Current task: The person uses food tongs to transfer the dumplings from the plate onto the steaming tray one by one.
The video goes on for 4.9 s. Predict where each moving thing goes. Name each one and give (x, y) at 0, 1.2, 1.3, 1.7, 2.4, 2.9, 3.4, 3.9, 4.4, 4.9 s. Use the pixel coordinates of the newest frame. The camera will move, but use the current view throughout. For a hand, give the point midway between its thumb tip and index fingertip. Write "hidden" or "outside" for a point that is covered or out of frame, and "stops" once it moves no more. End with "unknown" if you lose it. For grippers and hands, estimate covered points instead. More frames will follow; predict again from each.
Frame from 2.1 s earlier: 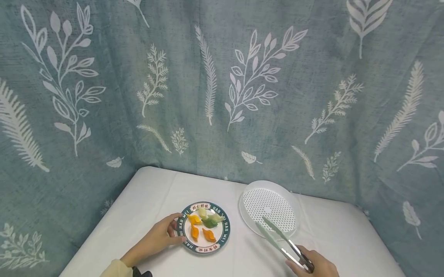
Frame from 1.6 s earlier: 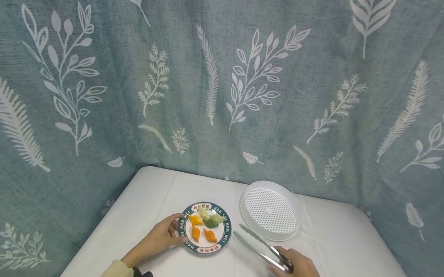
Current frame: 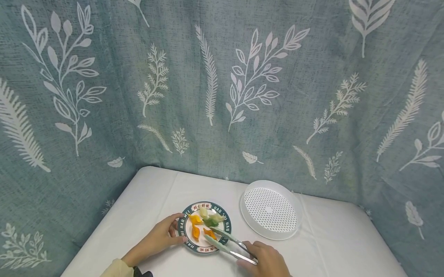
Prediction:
green-tipped metal tongs: (232, 247) (243, 236) (245, 235) (259, 223) (280, 211) (284, 208) (284, 207) (286, 206) (279, 208) (258, 217)
orange dumpling: (210, 234) (218, 219) (222, 218) (238, 205) (263, 194) (271, 194) (272, 195) stops
right hand: (244, 249) (251, 239) (253, 238) (270, 226) (290, 215) (294, 212) (292, 215) (295, 213) (288, 213) (269, 221)

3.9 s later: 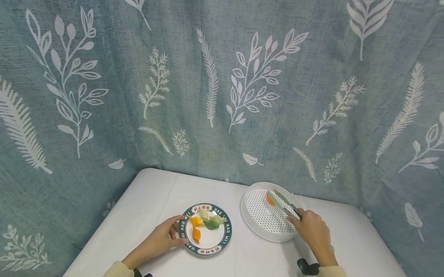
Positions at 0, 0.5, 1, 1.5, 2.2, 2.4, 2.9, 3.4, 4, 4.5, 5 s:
green-tipped metal tongs: (287, 207) (280, 210) (259, 218) (243, 228) (238, 229) (236, 229) (235, 229) (242, 227) (260, 219) (270, 215) (275, 212)
pale cream dumpling: (219, 220) (219, 220) (219, 220) (219, 220) (219, 220) (219, 220) (217, 219) (223, 213) (242, 204) (253, 201) (260, 199)
right hand: (295, 214) (289, 214) (269, 222) (254, 231) (251, 235) (249, 234) (247, 233) (254, 230) (271, 222) (280, 219) (286, 217)

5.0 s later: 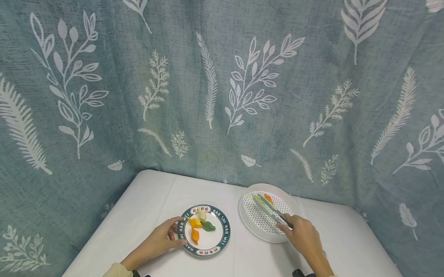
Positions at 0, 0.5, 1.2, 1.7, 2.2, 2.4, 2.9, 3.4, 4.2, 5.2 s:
green-tipped metal tongs: (273, 212) (275, 211) (275, 211) (276, 210) (264, 216) (258, 221) (245, 230) (236, 236) (229, 237) (236, 233)
green dumpling: (208, 226) (208, 226) (208, 226) (208, 226) (208, 226) (208, 226) (208, 226) (208, 226) (208, 225) (218, 220)
right hand: (284, 217) (286, 216) (286, 217) (285, 215) (274, 220) (268, 224) (256, 233) (249, 239) (242, 239) (249, 237)

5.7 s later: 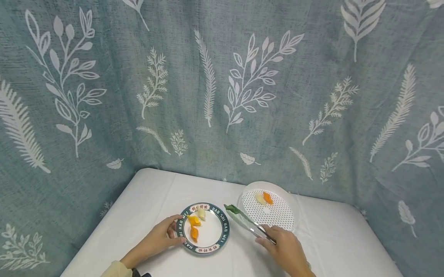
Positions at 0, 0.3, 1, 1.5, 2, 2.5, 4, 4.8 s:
green-tipped metal tongs: (250, 225) (260, 221) (283, 219) (292, 216) (292, 213) (292, 213) (253, 218) (227, 225)
green dumpling: (232, 209) (242, 203) (267, 201) (278, 199) (281, 201) (277, 201) stops
right hand: (262, 229) (272, 224) (293, 223) (300, 222) (302, 221) (302, 221) (263, 221) (238, 228)

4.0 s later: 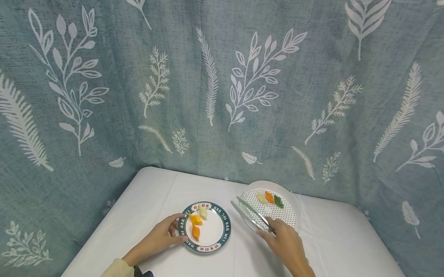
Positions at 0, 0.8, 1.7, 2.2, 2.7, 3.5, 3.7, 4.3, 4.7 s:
green-tipped metal tongs: (255, 218) (229, 224) (220, 225) (220, 224) (229, 222) (248, 215) (253, 213) (272, 212) (274, 213)
pale cream dumpling: (203, 212) (203, 212) (203, 212) (203, 212) (210, 207) (229, 198) (235, 196) (256, 194) (258, 197)
right hand: (265, 221) (240, 228) (231, 227) (231, 227) (240, 224) (257, 218) (263, 218) (281, 217) (284, 219)

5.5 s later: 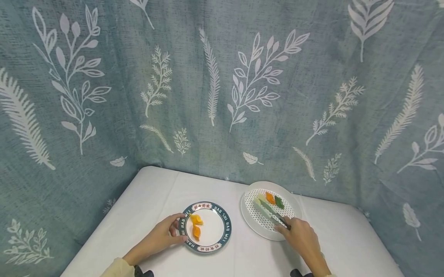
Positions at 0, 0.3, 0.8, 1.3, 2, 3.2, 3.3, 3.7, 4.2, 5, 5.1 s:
green-tipped metal tongs: (274, 215) (273, 215) (273, 212) (259, 217) (235, 226) (217, 229) (216, 229) (216, 228) (217, 229) (229, 224) (232, 223)
yellow dumpling: (196, 219) (196, 219) (196, 219) (196, 219) (196, 219) (196, 218) (196, 218) (196, 217) (198, 216) (209, 209) (212, 208)
right hand: (284, 221) (284, 220) (282, 217) (269, 220) (246, 231) (228, 231) (228, 231) (228, 231) (228, 231) (240, 228) (243, 227)

